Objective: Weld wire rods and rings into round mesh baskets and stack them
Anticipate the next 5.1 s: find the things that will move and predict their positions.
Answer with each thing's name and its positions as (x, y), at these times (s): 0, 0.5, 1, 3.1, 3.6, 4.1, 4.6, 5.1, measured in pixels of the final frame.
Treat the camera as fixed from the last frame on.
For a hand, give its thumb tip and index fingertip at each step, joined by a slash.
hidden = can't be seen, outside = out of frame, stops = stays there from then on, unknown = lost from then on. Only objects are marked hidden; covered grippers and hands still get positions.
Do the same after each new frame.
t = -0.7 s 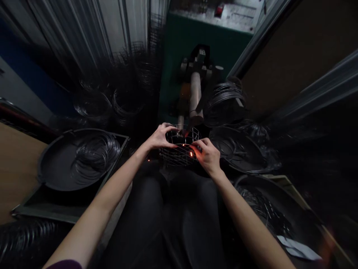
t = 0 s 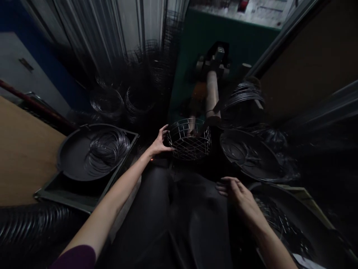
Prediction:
round wire mesh basket: (189, 139) (185, 157) (194, 153) (189, 141) (189, 138) (194, 139) (189, 133) (189, 149)
left hand: (175, 150)/(166, 126) (175, 165)/(185, 146) (183, 160)/(191, 143) (178, 124)/(180, 124) (171, 146)/(171, 126) (177, 148)/(174, 123) (173, 149)/(170, 119) (176, 157)/(170, 131)
right hand: (229, 179)/(222, 180) (188, 163)/(188, 164) (196, 161)/(192, 153) unknown

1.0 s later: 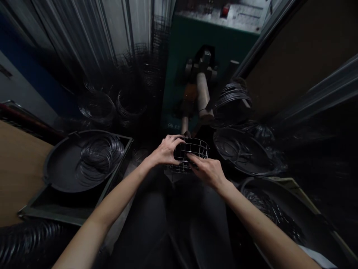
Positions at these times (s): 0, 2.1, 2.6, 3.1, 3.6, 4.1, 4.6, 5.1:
round wire mesh basket: (189, 155) (183, 142) (184, 140) (188, 141) (184, 134) (184, 151) (187, 159) (187, 158)
short wire rod: hidden hidden hidden hidden hidden hidden (211, 184) (185, 160)
left hand: (179, 163)/(185, 144) (171, 126)/(173, 126) (166, 149)/(164, 128) (172, 150)/(168, 126) (168, 152)/(163, 121) (171, 160)/(164, 133) (179, 171)/(183, 155) (179, 168)/(183, 151)

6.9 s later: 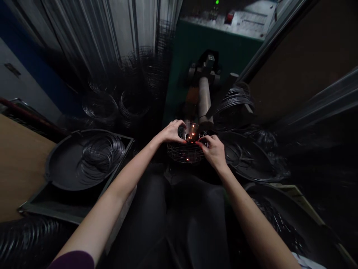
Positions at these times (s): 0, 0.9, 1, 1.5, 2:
round wire mesh basket: (187, 144) (181, 156) (184, 159) (188, 156) (188, 153)
left hand: (185, 142)/(185, 126) (171, 165)/(174, 148) (174, 168)/(179, 152) (181, 163)/(184, 146) (182, 158)/(185, 142)
right hand: (199, 139)/(200, 140) (190, 174)/(187, 171) (184, 164)/(182, 163) (192, 163)/(187, 156) (194, 159)/(188, 152)

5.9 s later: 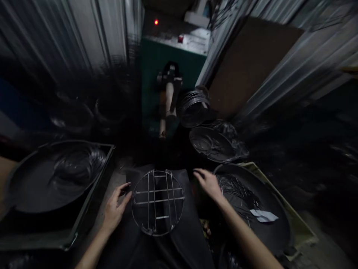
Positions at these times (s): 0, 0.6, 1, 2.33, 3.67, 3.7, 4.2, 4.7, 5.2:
round wire frame with crossbars: (158, 203) (161, 191) (161, 187) (164, 195) (167, 192) stops
round wire grid: hidden (196, 108) (203, 144) (165, 191) (167, 188) stops
thin wire ring: hidden hidden hidden hidden hidden hidden hidden (59, 158) (164, 192)
left hand: (129, 194)/(127, 186) (145, 164)/(149, 164) (143, 158)/(150, 154) (145, 181)/(144, 171) (89, 179)/(85, 177) (90, 178)/(87, 177) (77, 179)/(73, 181) (11, 172)/(16, 173) (148, 168)/(152, 166)
right hand: (196, 171)/(195, 172) (210, 106)/(208, 105) (216, 138)/(218, 135) (180, 176)/(178, 172) unknown

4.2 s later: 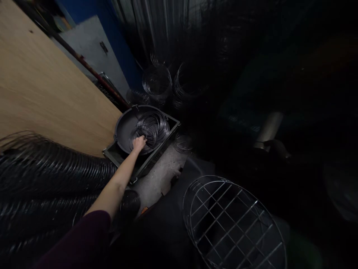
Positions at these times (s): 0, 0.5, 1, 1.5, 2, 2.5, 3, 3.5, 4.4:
round wire frame with crossbars: (230, 226) (230, 226) (230, 226) (224, 219) (232, 225) (228, 220) (226, 221) (218, 216) (214, 211)
round wire grid: (236, 228) (236, 228) (236, 228) (229, 219) (238, 227) (233, 222) (231, 224) (224, 220) (222, 215)
thin wire ring: hidden (138, 122) (228, 228) (229, 223) (234, 228) (229, 223) (230, 228) (224, 225) (222, 220)
left hand: (148, 140)/(145, 140) (112, 125)/(115, 125) (219, 180)/(223, 176) (226, 185)/(233, 179) (225, 186)/(230, 181) (223, 179)/(226, 174) (231, 192)/(236, 183) (230, 190)/(232, 180) (235, 179)/(235, 166)

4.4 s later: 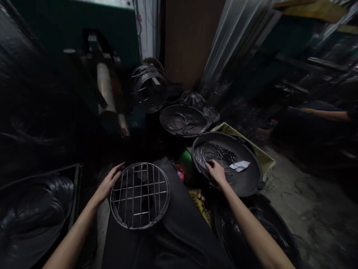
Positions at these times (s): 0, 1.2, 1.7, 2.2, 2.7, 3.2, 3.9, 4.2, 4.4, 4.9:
round wire frame with crossbars: (140, 197) (139, 181) (138, 175) (140, 173) (138, 171) (131, 167) (123, 150) (123, 150) (120, 152) (119, 148)
round wire grid: (140, 194) (140, 183) (139, 178) (141, 176) (140, 174) (133, 170) (125, 152) (125, 152) (122, 156) (121, 153)
thin wire ring: (140, 197) (140, 175) (138, 169) (140, 167) (139, 164) (133, 162) (127, 144) (126, 144) (124, 145) (122, 140)
short wire rod: hidden hidden (209, 173) (217, 164) (170, 178) (134, 170) (128, 151) (127, 150) (126, 145) (131, 143)
left hand: (120, 170)/(124, 162) (141, 194)/(135, 166) (134, 187)/(130, 168) (133, 188)/(131, 166) (134, 184)/(130, 162) (130, 181)/(126, 160) (124, 164)/(121, 144) (122, 160)/(119, 142) (122, 160)/(118, 141) (122, 152)/(116, 134)

